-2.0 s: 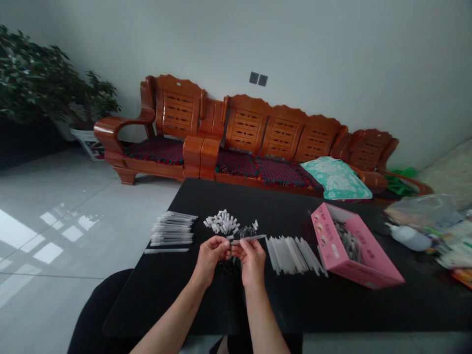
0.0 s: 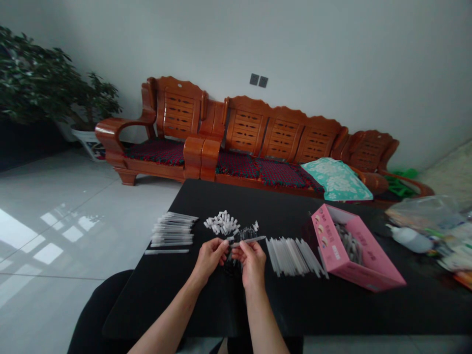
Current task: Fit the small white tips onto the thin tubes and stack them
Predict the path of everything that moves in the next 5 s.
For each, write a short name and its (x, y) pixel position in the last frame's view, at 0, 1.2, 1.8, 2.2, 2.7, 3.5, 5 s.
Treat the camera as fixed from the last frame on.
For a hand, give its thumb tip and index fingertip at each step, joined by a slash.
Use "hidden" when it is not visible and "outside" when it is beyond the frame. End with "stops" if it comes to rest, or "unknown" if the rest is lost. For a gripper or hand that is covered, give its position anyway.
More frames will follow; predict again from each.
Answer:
translucent pen tube: (248, 241) (247, 242) (251, 243) (247, 246) (224, 245) (222, 246) (168, 219)
left hand: (230, 243)/(230, 249) (232, 247)/(228, 251) (218, 225)/(217, 224) (218, 229)/(218, 225) (213, 230)/(212, 228) (217, 231)/(219, 230) (158, 216)/(157, 216)
right hand: (242, 240)/(244, 242) (241, 241)/(243, 244) (251, 243)/(250, 246) (247, 247)/(244, 248) (230, 252)/(225, 255) (227, 251)/(222, 260) (233, 247)/(229, 250)

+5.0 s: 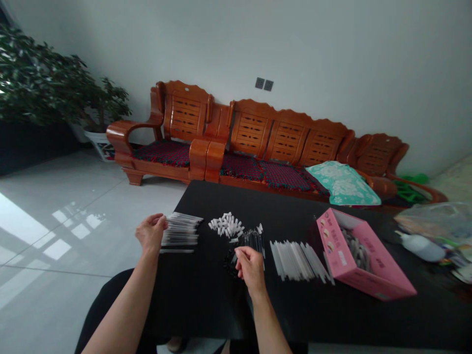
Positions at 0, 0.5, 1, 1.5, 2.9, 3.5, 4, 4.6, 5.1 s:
translucent pen tube: hidden hidden hidden (272, 253) (259, 249) (269, 237) (268, 237) (246, 238) (254, 242)
left hand: (165, 216)/(164, 215) (164, 219)/(161, 219) (162, 219)/(159, 216) (234, 252)/(236, 251) (235, 243)/(234, 246) (229, 259)/(231, 262) (232, 258)/(233, 262) (227, 234)/(232, 229) unknown
right hand: (238, 249)/(234, 251) (241, 252)/(237, 255) (277, 259)/(275, 260) (274, 259)/(274, 261) (257, 252)/(257, 249) (264, 238)/(266, 238) (262, 239)/(265, 239) (238, 242)/(239, 243) (250, 243)/(251, 243)

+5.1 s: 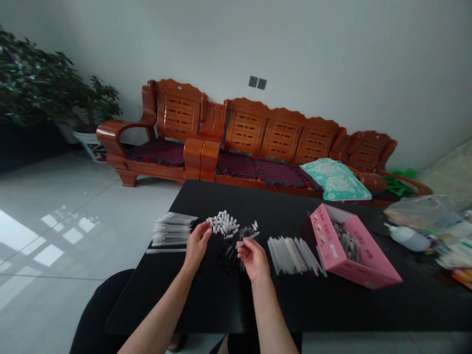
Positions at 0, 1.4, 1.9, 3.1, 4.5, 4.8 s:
right hand: (244, 240)/(245, 240) (242, 238)/(243, 236) (238, 236)/(241, 236) stops

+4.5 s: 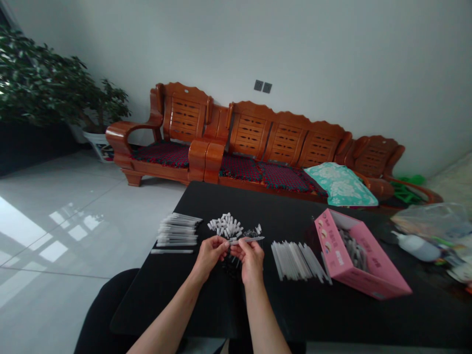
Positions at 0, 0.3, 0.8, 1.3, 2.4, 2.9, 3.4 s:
translucent pen tube: (248, 240) (248, 240) (248, 240) (247, 240) (255, 246) (244, 249) (224, 253)
small white tip: hidden hidden hidden hidden hidden (223, 235) (214, 234)
left hand: (230, 241)/(228, 246) (229, 240)/(227, 249) (229, 241)/(227, 247) (231, 243)/(228, 248) (223, 234)/(225, 232) (221, 241)/(226, 237) (215, 232)/(214, 229)
right hand: (241, 238)/(243, 239) (241, 238)/(243, 239) (241, 238)/(243, 239) (241, 238)/(243, 240) (250, 244)/(251, 247) (241, 247)/(238, 251) (224, 259)/(220, 266)

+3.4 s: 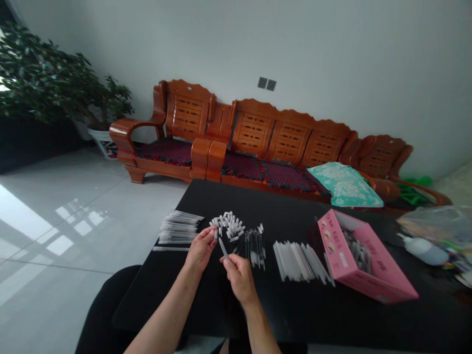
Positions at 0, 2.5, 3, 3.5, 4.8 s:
translucent pen tube: (225, 252) (176, 223) hidden hidden hidden
left hand: (216, 231)/(216, 228) (161, 221)/(157, 222) unknown
right hand: (226, 258)/(221, 265) (250, 255)/(245, 259) (279, 264)/(278, 264) (271, 256)/(270, 260) (264, 254)/(264, 264)

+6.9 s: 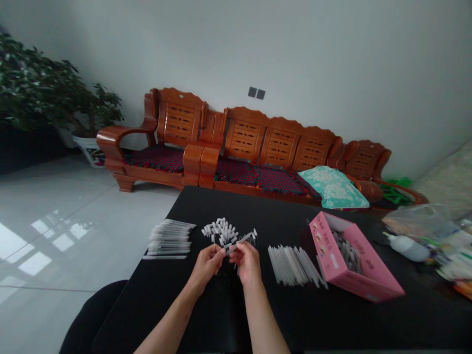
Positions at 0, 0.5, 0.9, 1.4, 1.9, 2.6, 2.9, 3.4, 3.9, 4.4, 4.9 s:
translucent pen tube: (240, 241) (238, 244) (233, 246) (246, 257) (249, 259) (249, 260) (248, 257) (244, 249) stops
left hand: (224, 248)/(224, 257) (223, 257)/(227, 247) (222, 255)/(226, 248) (215, 246)/(215, 244) (227, 245)/(229, 245) (227, 248)/(230, 247) (219, 251)/(221, 247) (220, 254)/(221, 250) stops
right hand: (238, 243)/(238, 244) (239, 243)/(238, 244) (233, 245)/(231, 247) (246, 258)/(245, 257) (250, 258)/(248, 257) (250, 258)/(247, 257) (247, 256)/(247, 255) (240, 248)/(242, 248) stops

